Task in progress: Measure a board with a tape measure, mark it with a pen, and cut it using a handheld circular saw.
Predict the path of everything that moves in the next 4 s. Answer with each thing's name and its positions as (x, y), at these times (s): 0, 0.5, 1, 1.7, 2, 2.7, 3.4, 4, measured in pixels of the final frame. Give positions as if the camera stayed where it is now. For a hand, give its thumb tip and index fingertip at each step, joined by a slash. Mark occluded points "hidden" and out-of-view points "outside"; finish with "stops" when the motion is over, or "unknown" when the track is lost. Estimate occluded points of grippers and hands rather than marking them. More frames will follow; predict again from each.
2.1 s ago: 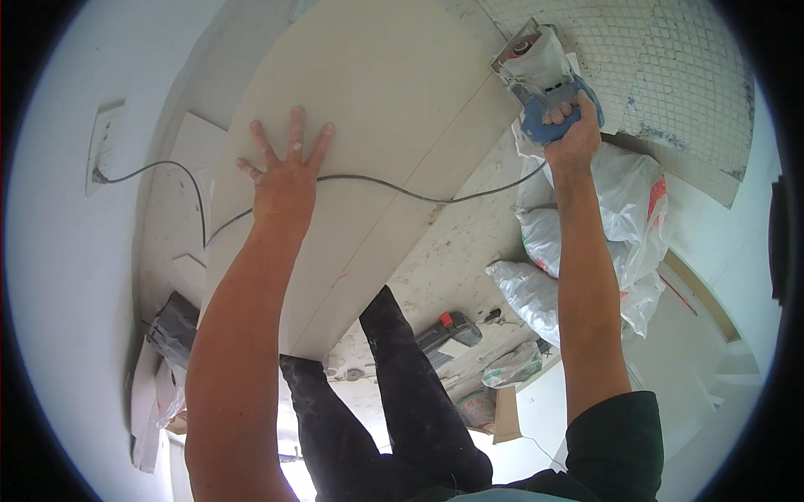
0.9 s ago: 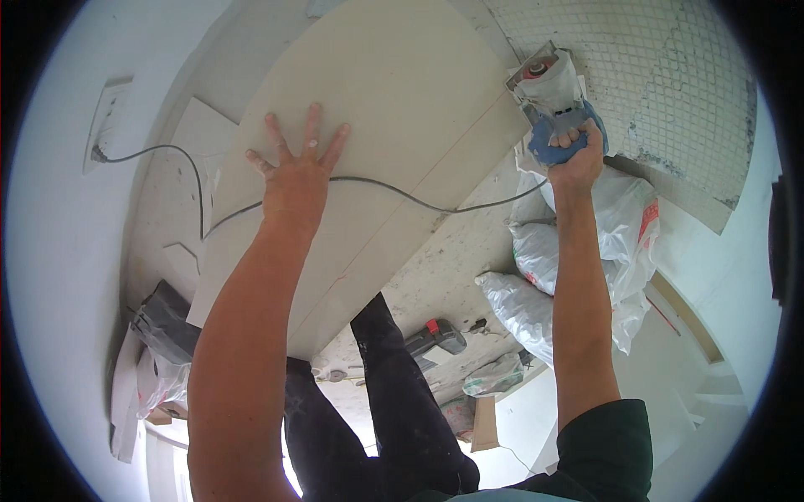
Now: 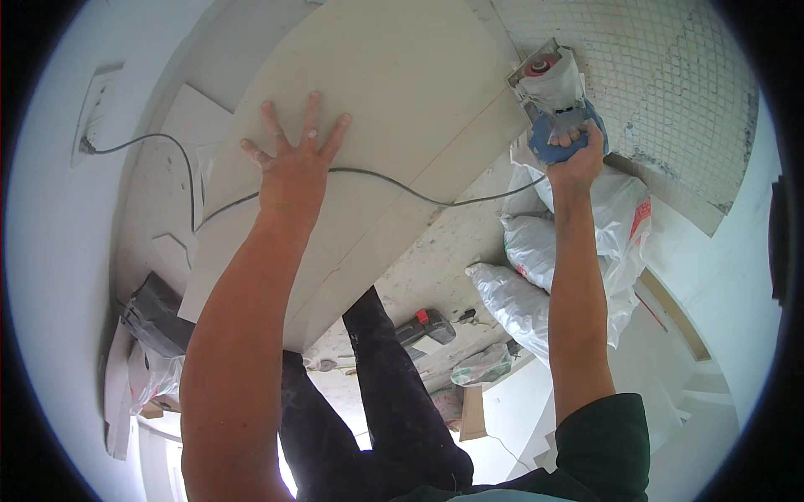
right hand: (590, 122)/(582, 129) (588, 124)/(580, 131) (586, 127)/(578, 134) (582, 126)/(575, 134) (583, 128)/(576, 135) (580, 130)/(573, 137) (577, 132)/(570, 140) (576, 136)/(569, 143)

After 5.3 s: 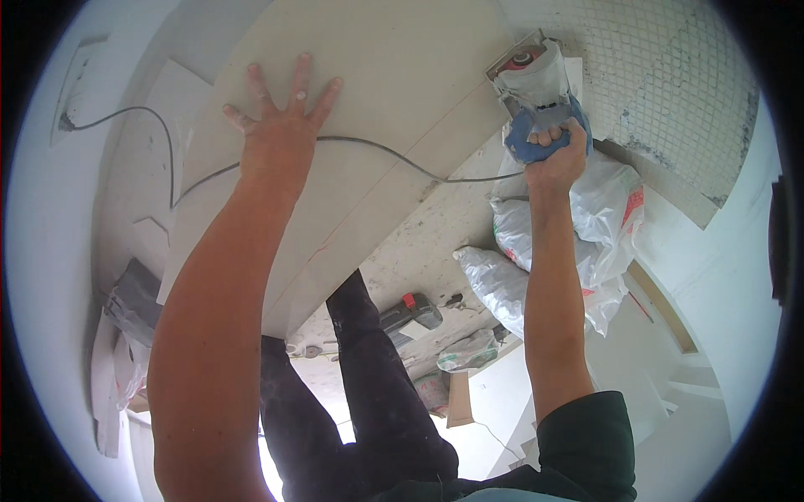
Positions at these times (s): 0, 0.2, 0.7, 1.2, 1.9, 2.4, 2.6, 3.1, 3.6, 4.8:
blue and grey corded circular saw: (540, 97) (540, 98) (538, 99) (534, 102) (532, 103) (530, 107) (530, 107) (528, 108) (528, 111) (522, 114)
right hand: (571, 120)/(565, 127) (571, 121)/(564, 128) (570, 123)/(561, 130) (566, 125)/(559, 132) (565, 128)/(558, 134) (564, 131)/(556, 137) (563, 132)/(556, 138) (561, 134)/(554, 141) (561, 136)/(553, 143) (556, 140)/(547, 148)

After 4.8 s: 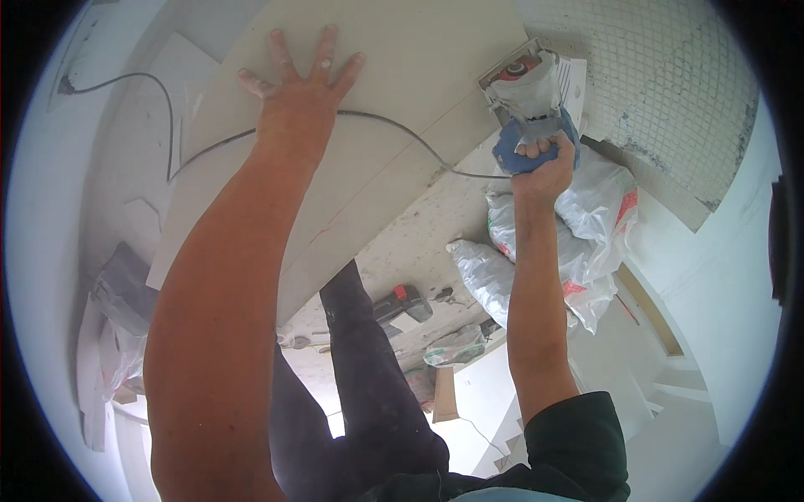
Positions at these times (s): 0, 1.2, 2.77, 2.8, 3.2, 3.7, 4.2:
blue and grey corded circular saw: (530, 107) (525, 111) (519, 118) (518, 117) (517, 118) (515, 120) (513, 123)
right hand: (562, 133)/(553, 140) (557, 139)/(550, 145) (552, 148)/(543, 154) (551, 148)/(542, 154) (548, 149)/(541, 155) stops

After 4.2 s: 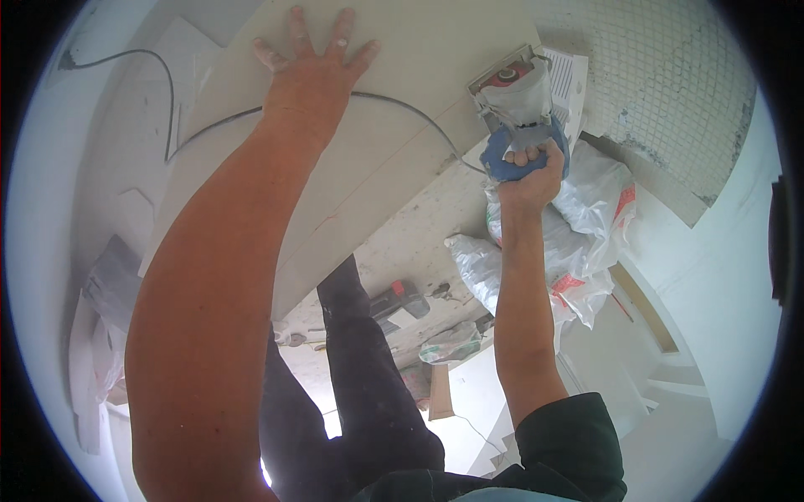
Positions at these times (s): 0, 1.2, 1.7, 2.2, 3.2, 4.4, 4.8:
blue and grey corded circular saw: (519, 113) (515, 116) (513, 116) (512, 119) (508, 121) (504, 127) (501, 127)
left hand: (306, 89)/(372, 39) (308, 84)/(375, 36) (306, 92)/(364, 45) (267, 169)/(307, 130) (271, 164)/(310, 128) stops
right hand: (550, 142)/(543, 150) (548, 146)/(539, 153) (546, 146)/(537, 153) (546, 147)/(537, 155) (541, 151)/(531, 159) (538, 156)/(527, 164) (536, 157)/(527, 163)

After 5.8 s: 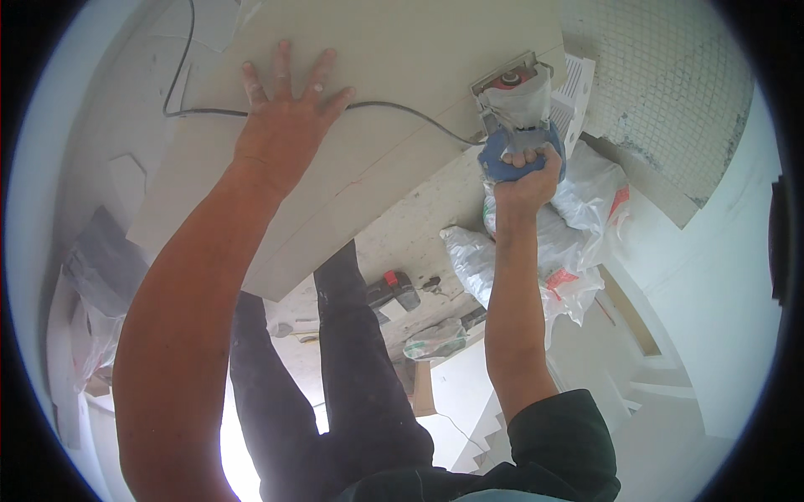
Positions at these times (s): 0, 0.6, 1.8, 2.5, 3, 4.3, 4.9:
blue and grey corded circular saw: (518, 117) (516, 118) (512, 121) (510, 123) (508, 124) (503, 130) (500, 132)
right hand: (550, 147)/(540, 150) (548, 148)/(539, 153) (545, 152)/(536, 157) (543, 154)/(535, 157) (539, 156)/(533, 159) (534, 161)/(526, 165) (531, 161)/(521, 167)

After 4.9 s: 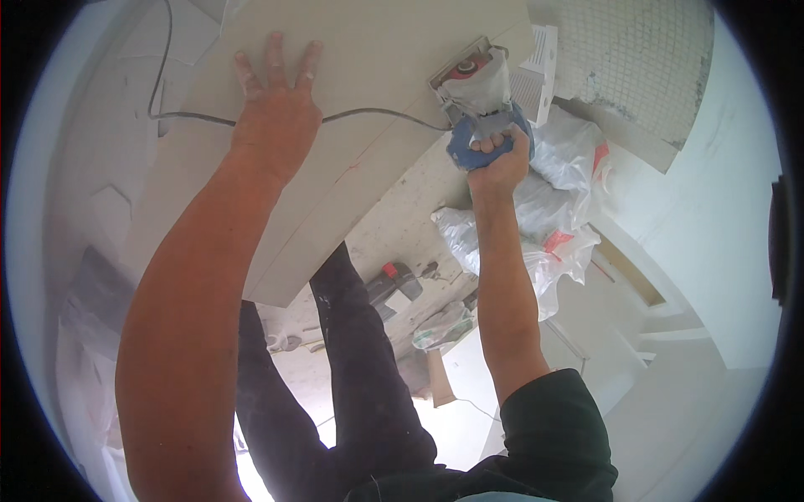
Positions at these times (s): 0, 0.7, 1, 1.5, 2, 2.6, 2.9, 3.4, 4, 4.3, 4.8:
blue and grey corded circular saw: (481, 103) (480, 104) (477, 106) (476, 109) (472, 110) (473, 114) (469, 116) (466, 116) (462, 117) stops
left hand: (288, 119)/(282, 117) (294, 116)/(285, 116) (290, 117)/(284, 114) (292, 117)/(289, 112) (292, 117)/(287, 114) (294, 117)/(288, 116) (286, 146)/(281, 142) (284, 150)/(279, 147) stops
right hand: (515, 127)/(507, 134) (511, 128)/(504, 136) (510, 130)/(503, 138) (508, 135)/(502, 141) (506, 137)/(498, 143) (504, 139)/(496, 145) (502, 142)/(495, 148) (501, 143)/(493, 148) (497, 145)/(490, 150) stops

